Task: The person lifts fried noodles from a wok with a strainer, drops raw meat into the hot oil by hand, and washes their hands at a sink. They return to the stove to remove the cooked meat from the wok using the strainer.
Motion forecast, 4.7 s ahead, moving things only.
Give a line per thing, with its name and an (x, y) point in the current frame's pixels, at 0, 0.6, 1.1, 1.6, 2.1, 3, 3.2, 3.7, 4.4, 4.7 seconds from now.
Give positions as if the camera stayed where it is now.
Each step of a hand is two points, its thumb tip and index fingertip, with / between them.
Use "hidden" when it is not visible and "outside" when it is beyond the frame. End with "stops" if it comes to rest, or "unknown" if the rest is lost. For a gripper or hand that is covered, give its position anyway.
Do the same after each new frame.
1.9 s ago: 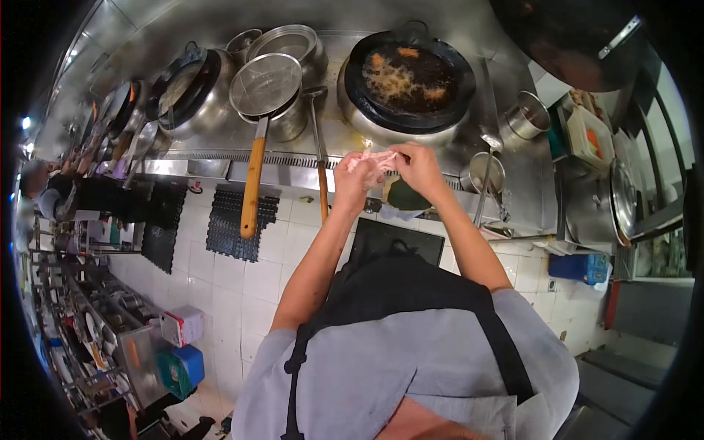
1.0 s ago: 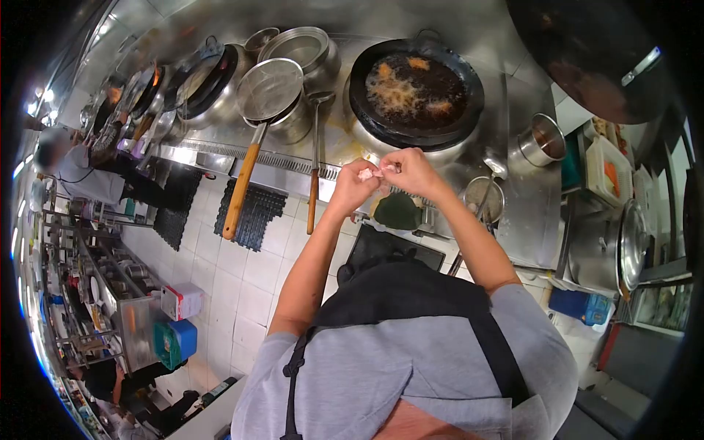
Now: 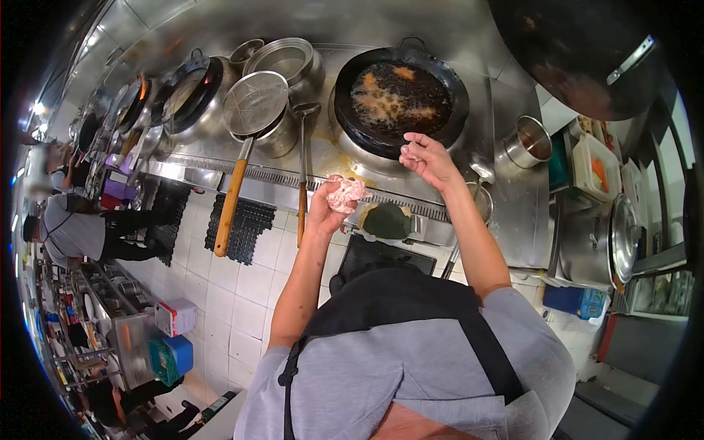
clump of raw meat: (345, 195) (343, 193) (351, 176) (326, 182) (343, 183) (354, 182) (361, 177) stops
left hand: (336, 185)/(339, 176) (335, 181)/(336, 176) (364, 181)/(361, 169) (334, 178)/(334, 171) (345, 180)/(344, 168) (353, 184)/(348, 149) (356, 184)/(357, 159) (370, 174)/(371, 168) (356, 170)/(358, 167) (360, 170)/(362, 163)
right hand: (413, 143)/(408, 138) (421, 132)/(420, 123) (368, 176)/(365, 173) (425, 131)/(420, 127) (391, 152)/(389, 145) (390, 158)/(385, 151) (379, 168)/(376, 164) (380, 169)/(374, 159) (403, 147)/(400, 139) (377, 170)/(376, 159)

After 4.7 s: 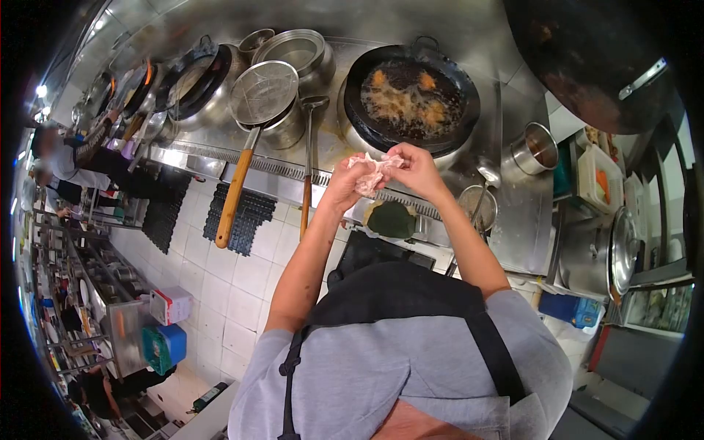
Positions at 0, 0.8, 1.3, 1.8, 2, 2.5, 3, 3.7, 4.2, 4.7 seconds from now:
clump of raw meat: (371, 175) (353, 172) (364, 177) (356, 178) (359, 182) (356, 181) (369, 175) (377, 175) (355, 168) (372, 173)
left hand: (370, 166)/(372, 160) (347, 158)/(354, 154) (360, 158)/(354, 135) (348, 175)/(354, 160) (358, 182)/(357, 167) (356, 177)/(355, 168) (371, 173)/(370, 166) (386, 176)/(388, 179) (351, 166)/(358, 150) (374, 178)/(374, 167)
right hand: (388, 167)/(387, 157) (435, 123)/(433, 118) (378, 168)/(373, 165) (440, 127)/(436, 121) (446, 123)/(445, 117) (403, 154)/(399, 149) (381, 173)/(382, 165) (388, 172)/(386, 166) (446, 128)/(446, 122) (384, 162)/(383, 157)

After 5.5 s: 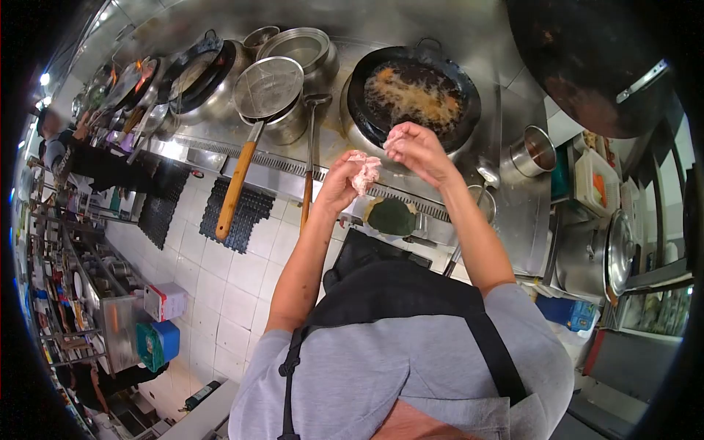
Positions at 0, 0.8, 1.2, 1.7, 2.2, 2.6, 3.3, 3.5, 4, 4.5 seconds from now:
clump of raw meat: (365, 173) (366, 180) (362, 174) (360, 173) (378, 175) (367, 168) (367, 170) (368, 168) (352, 167) (363, 167)
left hand: (361, 164)/(362, 155) (364, 167)/(368, 152) (358, 163)/(364, 155) (362, 164)/(365, 154) (381, 162)/(382, 158) (363, 167)/(369, 151) (364, 174)/(366, 157) (366, 174)/(365, 157) (363, 175)/(359, 159) (359, 170)/(366, 154)
right hand: (396, 145)/(393, 134) (381, 160)/(377, 151) (393, 156)/(388, 149) (396, 173)/(395, 165) (400, 164)/(391, 155) (438, 129)/(435, 121) (391, 165)/(385, 159) (389, 165)/(384, 163) (405, 158)/(397, 149) (424, 131)/(420, 124)

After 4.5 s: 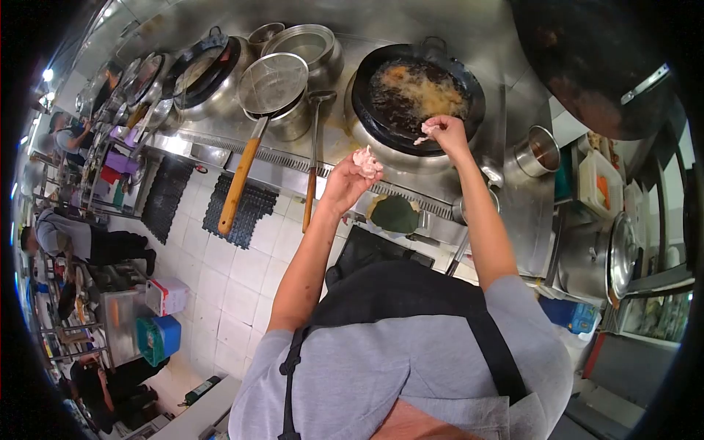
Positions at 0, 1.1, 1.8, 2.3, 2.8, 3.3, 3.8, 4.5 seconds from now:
clump of raw meat: (366, 164) (359, 173) (359, 184) (382, 166) (381, 155) (379, 157) (355, 147) (372, 156)
left hand: (363, 167)/(370, 151) (359, 177)/(360, 164) (361, 178)/(363, 175) (380, 164)/(378, 162) (388, 161)/(388, 154) (385, 160)/(385, 158) (361, 145)/(360, 142) (368, 155)/(370, 146)
right hand: (428, 128)/(424, 121) (425, 178)/(423, 178) (451, 127)/(456, 127) (400, 159)/(397, 155) (393, 159)/(385, 147) (389, 155)/(388, 149) (440, 125)/(439, 123) (382, 152)/(379, 141)

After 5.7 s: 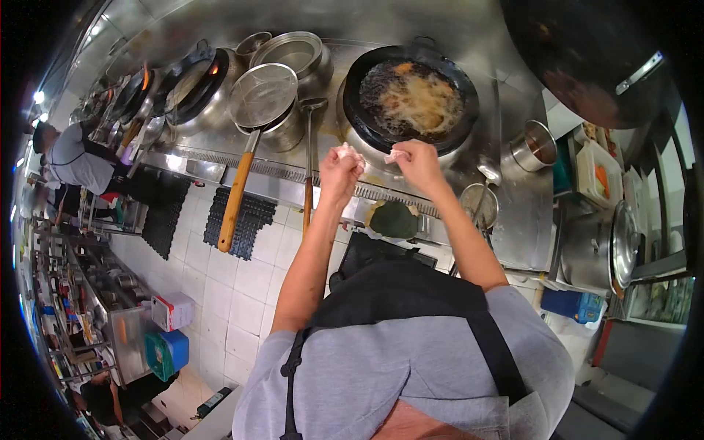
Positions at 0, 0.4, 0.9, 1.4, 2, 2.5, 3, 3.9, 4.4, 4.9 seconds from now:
clump of raw meat: (349, 156) (382, 161) (379, 168) (372, 162) (384, 164) (385, 167) (374, 166) (367, 168) (384, 175) (397, 171)
left hand: (358, 161)/(352, 149) (384, 166)/(377, 156) (383, 173)/(382, 173) (366, 164)/(371, 156) (380, 163)/(379, 158) (382, 171)/(382, 163) (379, 172)/(378, 169) (360, 171)/(359, 164) (386, 176)/(382, 171) (398, 175)/(395, 163)
right hand: (396, 156)/(392, 148) (394, 162)/(388, 152) (393, 166)/(394, 161) (442, 133)/(439, 127) (384, 173)/(383, 159) (392, 169)/(389, 162) (402, 166)/(398, 164) (446, 124)/(444, 115) (394, 173)/(393, 168) (407, 172)/(400, 163)

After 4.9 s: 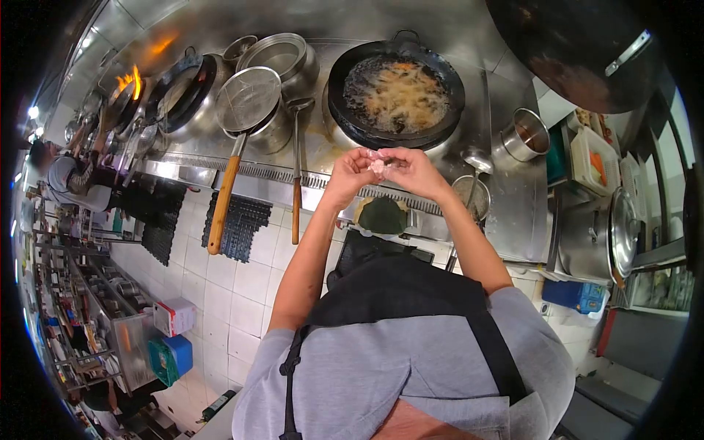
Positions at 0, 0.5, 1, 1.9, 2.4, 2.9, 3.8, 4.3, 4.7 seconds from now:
clump of raw meat: (377, 166) (387, 171) (382, 152) hidden hidden hidden hidden hidden hidden
left hand: (378, 171)/(375, 159) (388, 176)/(388, 172) (385, 154)/(382, 149) (402, 109)/(400, 101) (552, 367)/(554, 364) (540, 428)/(539, 428) outside outside outside
right hand: (387, 167)/(380, 159) (391, 172)/(388, 170) (402, 152)/(401, 147) (494, 325)/(496, 318) (484, 417)/(487, 412) outside outside outside outside

